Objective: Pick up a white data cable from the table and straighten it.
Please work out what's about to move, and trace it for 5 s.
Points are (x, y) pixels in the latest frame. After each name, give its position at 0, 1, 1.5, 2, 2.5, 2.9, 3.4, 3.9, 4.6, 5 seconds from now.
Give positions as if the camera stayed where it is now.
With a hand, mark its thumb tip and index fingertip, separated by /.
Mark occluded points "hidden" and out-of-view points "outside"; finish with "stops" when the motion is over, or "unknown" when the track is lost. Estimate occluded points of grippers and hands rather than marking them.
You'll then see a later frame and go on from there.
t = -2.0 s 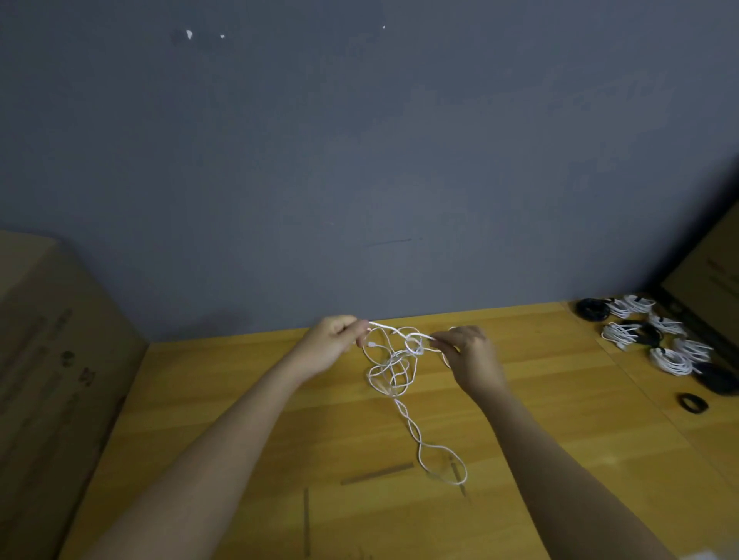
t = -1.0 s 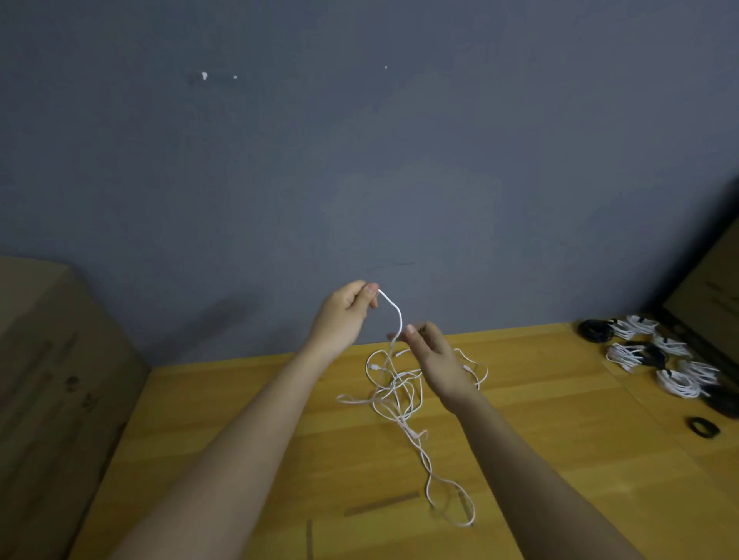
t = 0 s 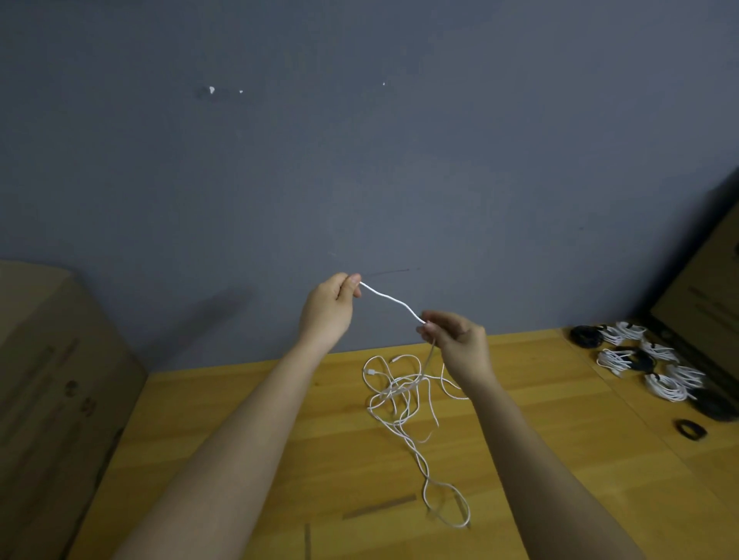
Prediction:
long white data cable: (420, 321) (388, 342) (420, 325) (417, 355) (421, 318) (427, 314) (418, 292) (414, 291) (475, 31) (406, 83)
left hand: (351, 273)/(354, 298) (375, 268)/(381, 275) (378, 280)/(375, 309) (399, 357)/(382, 370) (369, 312)/(359, 324) (381, 295)/(371, 312) (393, 314)/(382, 329) (345, 251)/(339, 272) (410, 62)/(400, 113) (362, 25)/(378, 60)
right hand: (429, 327)/(423, 314) (393, 351)/(380, 349) (420, 335)/(417, 333) (430, 343)/(422, 331) (430, 325)/(427, 318) (445, 300)/(447, 306) (428, 273)/(425, 265) (427, 296)/(419, 306) (538, 12)/(517, 35) (424, 123)/(423, 142)

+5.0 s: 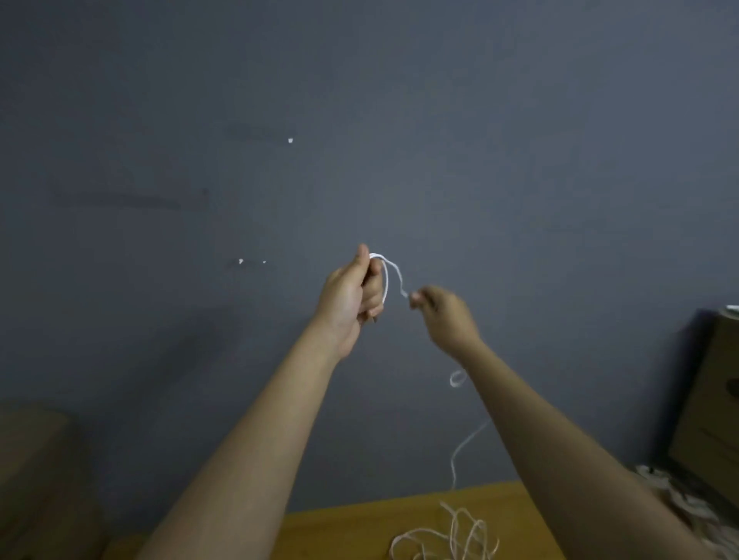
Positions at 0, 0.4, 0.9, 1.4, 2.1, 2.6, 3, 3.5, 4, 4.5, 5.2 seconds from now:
long white data cable: (398, 275) (370, 439) (389, 439) (359, 478) (399, 497) (389, 473) (406, 427) (451, 200) (422, 248) (371, 332) (347, 422)
left hand: (365, 246)/(376, 272) (375, 374)/(376, 385) (378, 425)/(391, 457) (361, 487)/(359, 487) (402, 503)/(400, 502) (393, 476)/(390, 480) (413, 440)/(408, 442) (461, 204)/(459, 209) (423, 250)/(420, 266) (362, 328)/(361, 343) (357, 407)/(366, 412)
right hand: (415, 295)/(415, 310) (375, 475)/(387, 484) (398, 453)/(396, 473) (376, 538)/(378, 507) (406, 542)/(408, 506) (424, 519)/(424, 520) (451, 459)/(450, 454) (494, 224)/(485, 220) (460, 276)/(458, 284) (462, 391)/(446, 409) (366, 543)/(364, 530)

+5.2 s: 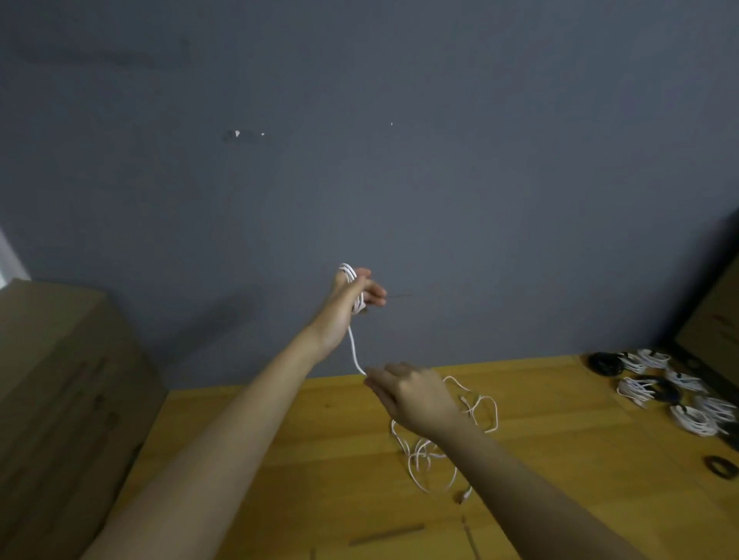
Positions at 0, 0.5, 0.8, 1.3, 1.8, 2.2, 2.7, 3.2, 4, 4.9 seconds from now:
long white data cable: (353, 289) (377, 345) (364, 335) (368, 350) (387, 398) (394, 364) (379, 412) (368, 376) (388, 267) (395, 249)
loose white data cable: (425, 455) (425, 455) (425, 455) (425, 455) (419, 492) (401, 515) (392, 496) (373, 488) (442, 391) (415, 416)
left hand: (362, 274)/(370, 279) (376, 322)/(397, 355) (378, 341)/(376, 352) (362, 338)/(389, 353) (385, 388)/(388, 421) (397, 342)/(415, 357) (403, 428)/(372, 427) (384, 381)/(363, 393) (401, 263)/(396, 283) (410, 245)/(405, 266)
right hand: (372, 387)/(370, 378) (404, 342)/(393, 356) (376, 439)/(375, 432) (391, 419)/(383, 435) (426, 384)/(421, 380) (387, 417)/(385, 415) (409, 432)/(415, 419) (391, 424)/(390, 418) (446, 302)/(440, 311) (437, 275)/(425, 280)

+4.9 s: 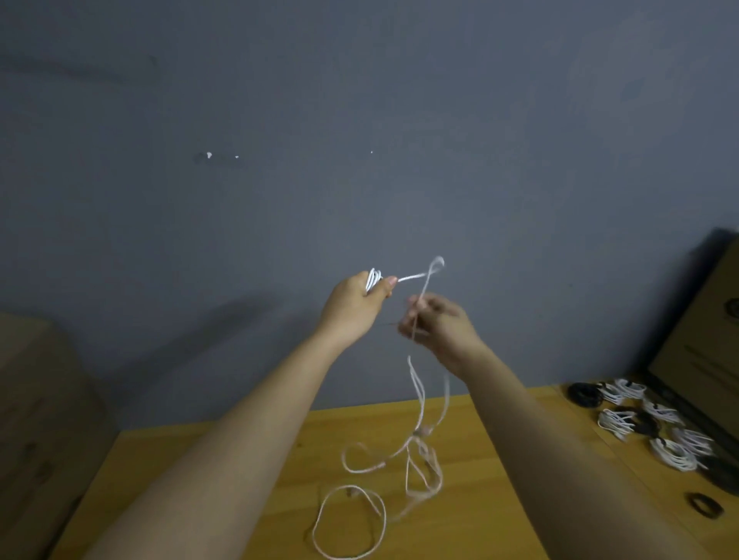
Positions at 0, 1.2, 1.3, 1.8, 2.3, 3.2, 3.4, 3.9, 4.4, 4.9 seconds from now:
long white data cable: (374, 279) (339, 258) (348, 261) (320, 267) (340, 298) (347, 344) (340, 368) (292, 355) (344, 421) (342, 384)
loose white data cable: (393, 479) (377, 508) (386, 492) (373, 507) (387, 467) (353, 537) (344, 556) outside outside outside
left hand: (389, 276)/(383, 298) (349, 265)/(344, 275) (360, 269)/(353, 279) (335, 271)/(320, 280) (350, 296)/(346, 321) (348, 337)/(361, 350) (349, 355)/(349, 380) (303, 339)/(303, 340) (344, 389)/(353, 439) (348, 372)/(355, 370)
right hand: (418, 307)/(405, 312) (436, 290)/(436, 300) (447, 255)/(445, 262) (425, 326)/(431, 338) (420, 229)/(409, 230) (379, 372)/(361, 376) (409, 316)/(399, 316) (329, 464)/(319, 481) (376, 388)/(380, 395) (352, 465)/(341, 459)

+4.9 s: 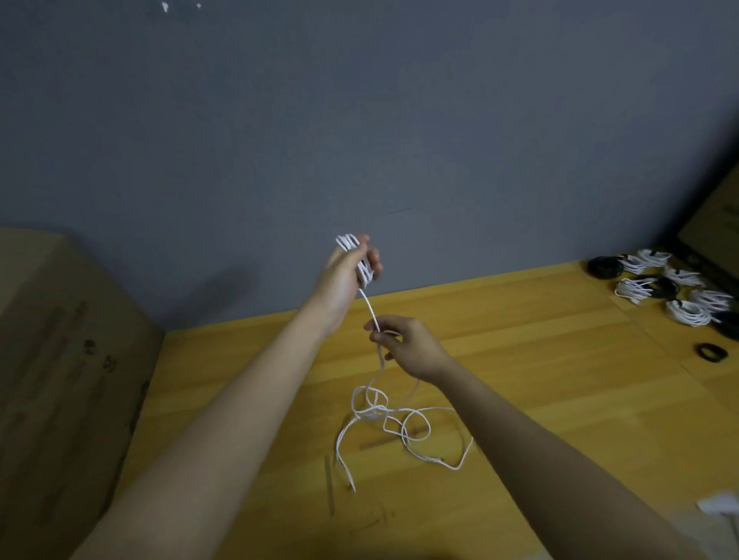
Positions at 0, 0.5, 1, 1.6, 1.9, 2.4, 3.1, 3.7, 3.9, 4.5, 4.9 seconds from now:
long white data cable: (358, 261) (385, 315) (318, 262) (370, 219) (358, 197) (350, 157) (350, 157) (377, 223) (375, 240) (374, 281) (385, 296)
loose white data cable: (393, 427) (405, 426) (436, 370) (389, 363) (406, 344) (473, 416) stops
left hand: (362, 247)/(370, 244) (396, 331)/(380, 327) (326, 263)/(323, 270) (383, 222)/(370, 232) (370, 197)/(361, 206) (363, 155)/(356, 165) (361, 152)/(355, 175) (395, 229)/(390, 251) (390, 235)/(384, 256) (374, 258)/(392, 276) (378, 273)/(384, 293)
right hand: (376, 334)/(365, 330) (421, 321)/(412, 316) (470, 303)/(464, 301) (392, 270)/(386, 258) (388, 287)/(389, 297) (431, 262)/(440, 235) (443, 184)/(431, 199) (425, 91)/(416, 114) (421, 158)/(417, 167) (413, 302)/(408, 305) (403, 287)/(387, 278)

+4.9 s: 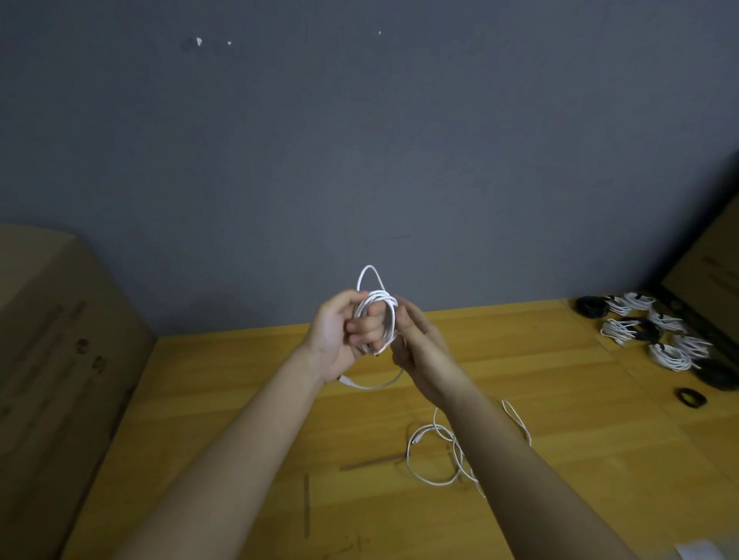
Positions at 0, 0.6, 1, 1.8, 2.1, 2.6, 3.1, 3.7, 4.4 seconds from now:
long white data cable: (375, 318) (377, 325) (344, 315) (341, 315) (343, 313) (351, 311) (372, 355) (414, 353) (642, 420)
left hand: (371, 295)/(374, 314) (375, 297)/(385, 315) (338, 289)/(348, 299) (337, 298)/(350, 309) (337, 294)/(348, 300) (359, 296)/(355, 310) (386, 333)/(379, 354) (406, 330)/(418, 345) (636, 404)/(622, 413)
right hand: (393, 310)/(379, 301) (390, 315)/(390, 300) (394, 353)/(384, 342) (400, 347)/(400, 348) (404, 324)/(417, 331) (362, 347)/(358, 343) (376, 339)/(380, 338) (427, 345)/(420, 362) (651, 418)/(638, 401)

